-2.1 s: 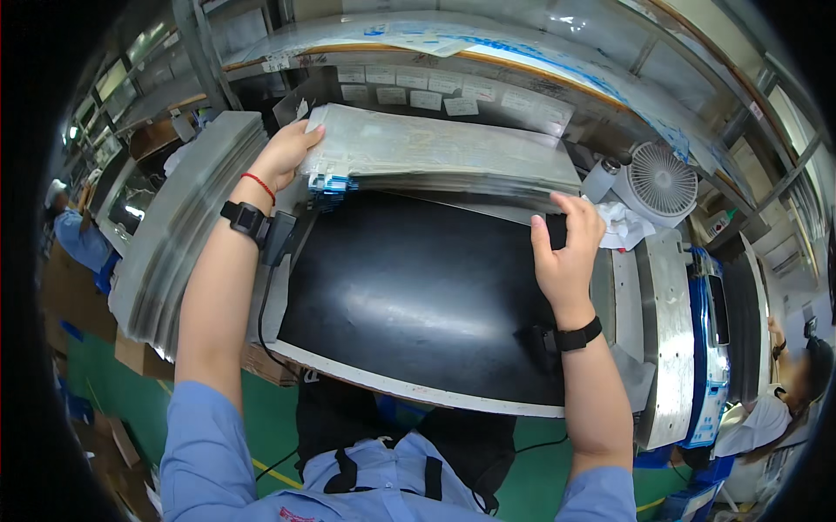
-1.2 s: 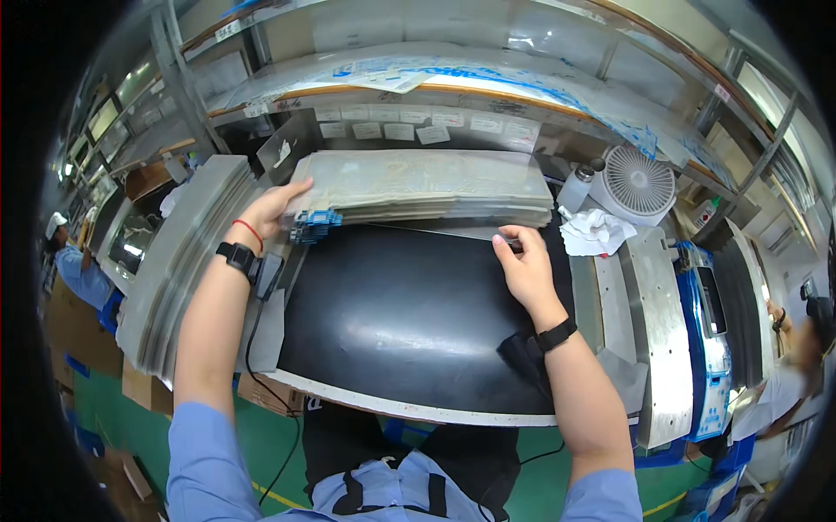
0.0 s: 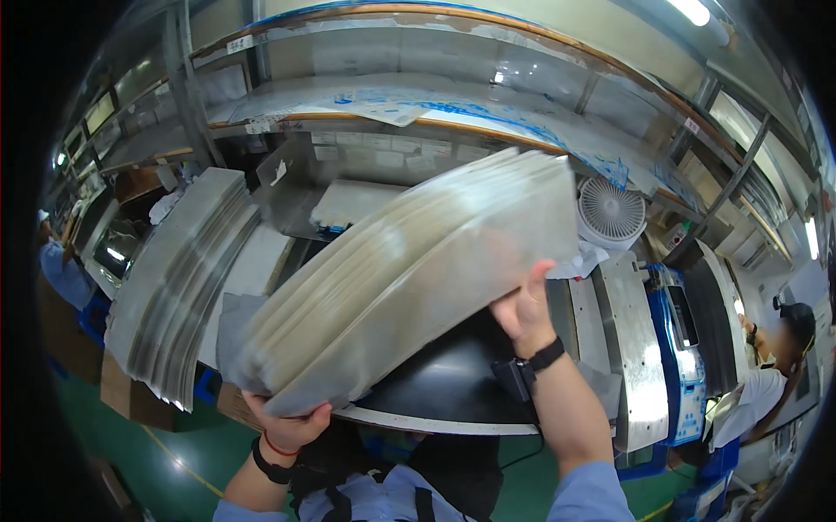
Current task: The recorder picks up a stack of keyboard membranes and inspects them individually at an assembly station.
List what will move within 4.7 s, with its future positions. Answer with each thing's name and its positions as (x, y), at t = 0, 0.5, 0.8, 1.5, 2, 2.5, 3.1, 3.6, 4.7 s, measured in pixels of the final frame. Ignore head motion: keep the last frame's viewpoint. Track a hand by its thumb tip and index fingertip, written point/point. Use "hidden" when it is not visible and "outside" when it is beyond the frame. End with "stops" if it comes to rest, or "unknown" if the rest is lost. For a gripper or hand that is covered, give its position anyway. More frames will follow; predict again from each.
stack of keyboard membranes: (411, 271) (437, 252) (477, 244) (410, 336) (406, 308) (397, 324) (391, 339) stops
left hand: (325, 406)/(260, 363) (299, 382)/(265, 344) (290, 345)/(286, 320) (274, 326)/(250, 283) (270, 315)/(286, 274) (297, 265)/(301, 259) (237, 221)/(260, 221) (294, 213)/(299, 212) (291, 211)/(297, 213)
right hand: (555, 262)/(497, 235) (646, 275)/(607, 228) (693, 333)/(662, 267) (588, 264)/(577, 237) (563, 312)/(559, 277) (543, 293)/(527, 293) (542, 347)/(544, 308) (549, 274)/(556, 254) (512, 317)/(513, 284)

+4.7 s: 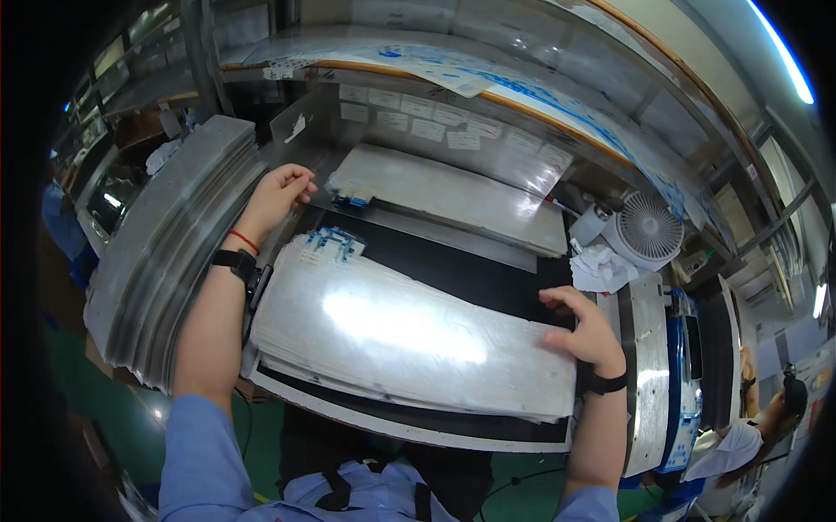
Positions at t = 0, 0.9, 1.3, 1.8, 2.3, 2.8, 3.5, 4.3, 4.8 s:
clear keyboard membrane: (411, 328) (419, 307) (424, 304) (419, 297) (428, 287) (449, 245) (448, 231) (451, 209) (455, 193)
left hand: (305, 175)/(312, 176) (324, 203)/(335, 204) (328, 222)/(333, 209) (322, 201)/(324, 191) (320, 196)/(331, 203) (315, 188)/(321, 193) (288, 167)/(299, 181) (308, 179)/(319, 175) (305, 177)/(319, 177)
right hand: (543, 331)/(548, 295) (560, 310)/(565, 301) (562, 309)/(559, 298) (565, 305)/(565, 292) (578, 293)/(576, 286) (599, 282)/(589, 280) (611, 283)/(601, 281) (591, 284)/(592, 265) (564, 304)/(565, 292)

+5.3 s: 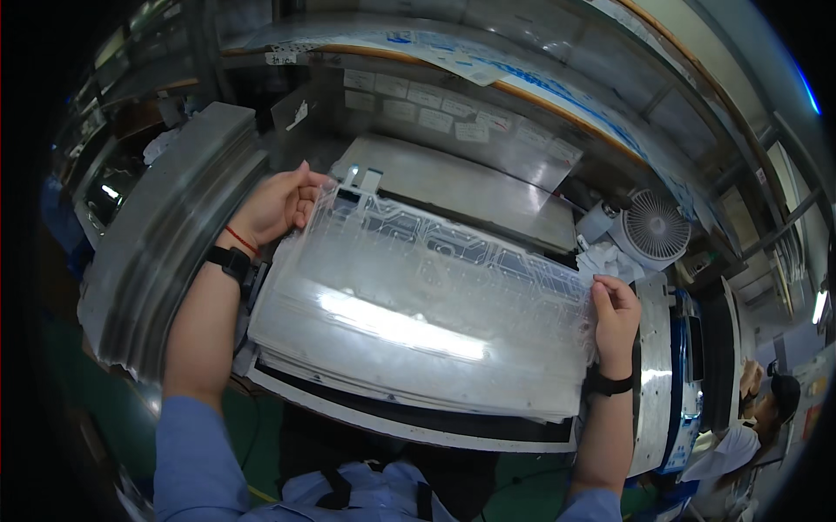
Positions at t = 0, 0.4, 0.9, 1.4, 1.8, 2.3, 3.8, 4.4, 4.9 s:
clear keyboard membrane: (444, 277) (454, 248) (459, 237) (458, 243) (461, 233) (475, 182) (475, 182) (475, 182) hidden
clear keyboard membrane: hidden (419, 317) (419, 317) (419, 317) (419, 317) (421, 310) (456, 240) (461, 240) (460, 190)
left hand: (314, 173)/(330, 186) (323, 188)/(332, 192) (313, 175)/(322, 182) (320, 178)/(331, 178) (310, 173)/(321, 170) (305, 166)/(321, 165) (304, 154)/(322, 156) (336, 179)/(341, 183) (321, 161)/(333, 157)
right hand: (595, 287)/(594, 280) (610, 279)/(600, 274) (609, 283)/(600, 285) (604, 284)/(613, 261) (604, 283)/(606, 262) (567, 306)/(567, 292) (618, 279)/(611, 276) (600, 282)/(609, 267) (590, 287)/(595, 266)

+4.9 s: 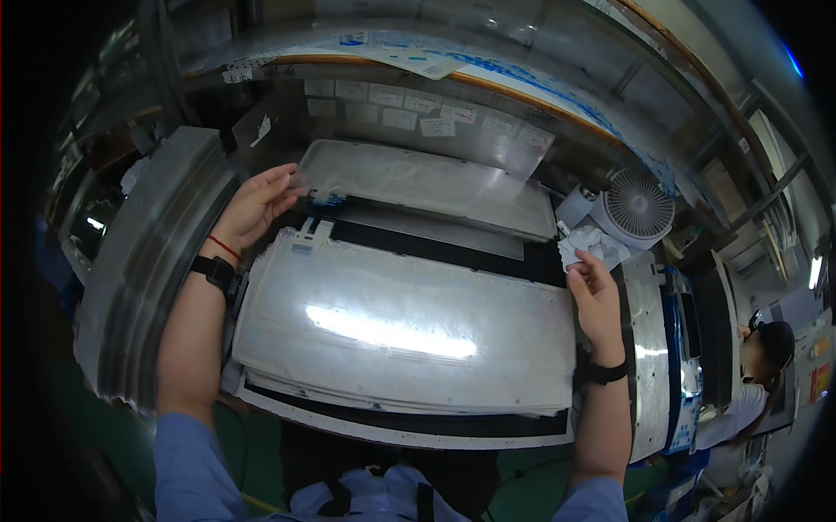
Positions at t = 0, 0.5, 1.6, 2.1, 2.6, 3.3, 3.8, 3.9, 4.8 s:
clear keyboard membrane: (405, 317) (405, 317) (408, 307) (415, 294) (423, 273) (425, 281) (433, 261) (433, 247) (430, 246)
left hand: (287, 175)/(299, 169) (281, 175)/(296, 173) (298, 211)/(300, 203) (287, 197)/(285, 191) (298, 212)/(304, 214) (299, 223)/(306, 221) (293, 201)/(300, 204) (290, 192)/(296, 195) (294, 193)/(302, 192)
right hand: (571, 274)/(576, 252) (556, 292)/(555, 279) (554, 290)/(553, 278) (551, 292)/(553, 278) (567, 278)/(567, 272) (538, 294)/(551, 291) (590, 265)/(581, 265) (596, 263)/(586, 261) (587, 269)/(588, 253)

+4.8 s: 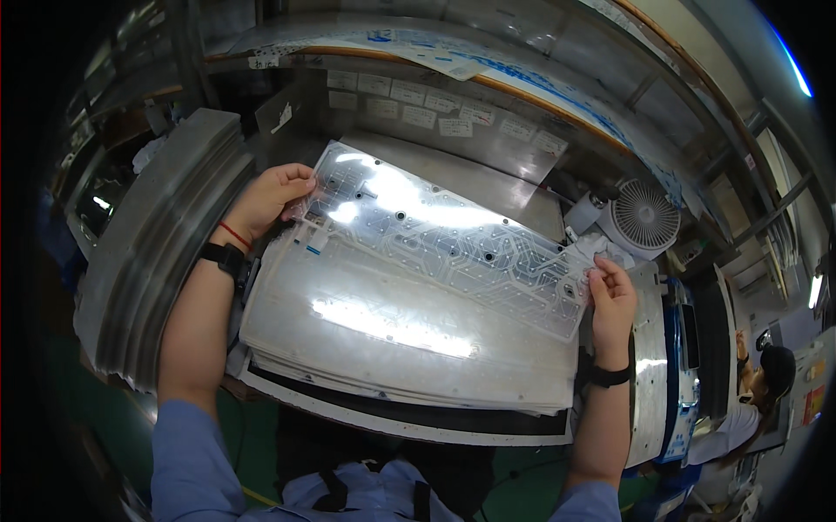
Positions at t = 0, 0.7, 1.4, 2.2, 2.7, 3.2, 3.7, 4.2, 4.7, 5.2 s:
clear keyboard membrane: (444, 241) (451, 181) (451, 181) (451, 181) hidden hidden hidden hidden hidden hidden
clear keyboard membrane: (408, 315) (413, 307) (435, 253) (444, 222) (442, 238) (449, 181) stops
clear keyboard membrane: hidden hidden hidden (410, 309) (410, 309) (410, 309) (433, 269) (449, 231) (453, 219) (454, 224)
left hand: (313, 181)/(320, 181) (300, 164)/(314, 165) (315, 189)/(323, 198) (298, 165)/(308, 170) (313, 184)/(321, 180) (300, 162)/(313, 159) (307, 174)/(323, 186) (310, 176)/(321, 181) (295, 160)/(304, 171) (300, 164)/(309, 174)
right hand: (593, 274)/(595, 259) (556, 299)/(558, 284) (579, 280)/(580, 270) (606, 269)/(595, 270) (589, 276)/(596, 254) (562, 287)/(561, 276) (572, 284)/(572, 274) (589, 271)/(581, 272) (607, 268)/(595, 269) (602, 269)/(591, 280)

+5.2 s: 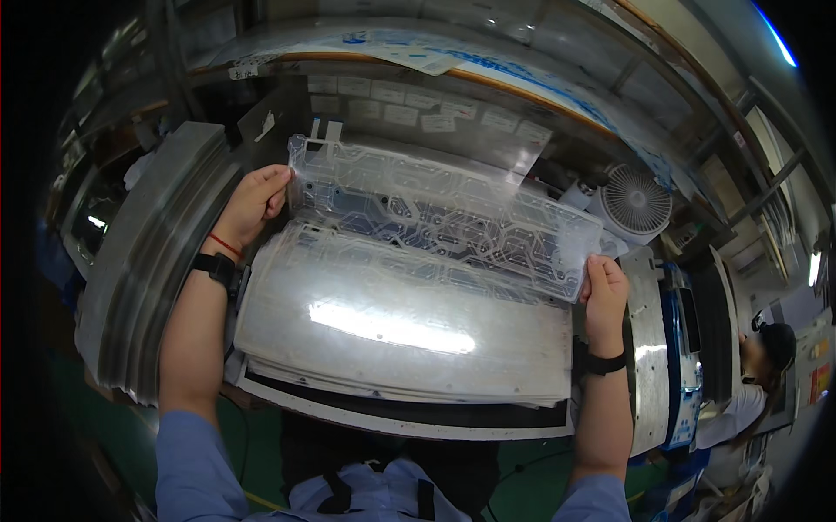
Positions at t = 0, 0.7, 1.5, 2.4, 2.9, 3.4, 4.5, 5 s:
clear keyboard membrane: (441, 219) (442, 217) (425, 248) (442, 214) (432, 248) (435, 235) (434, 181) (434, 181)
clear keyboard membrane: (405, 309) (405, 309) (405, 309) (405, 309) (405, 309) (405, 309) (406, 301) (420, 284)
left hand: (286, 170)/(296, 179) (293, 179)/(302, 180) (302, 199)/(309, 198) (297, 180)/(307, 180) (297, 181)/(304, 176) (297, 180)/(317, 179) (285, 168)/(300, 166) (300, 191)/(311, 190)
right hand: (595, 257)/(584, 269) (591, 256)/(582, 272) (527, 297)/(550, 280) (588, 259)/(578, 260) (605, 256)/(594, 256) (585, 266)/(592, 244) (548, 292)/(545, 280) (561, 280)/(560, 272)

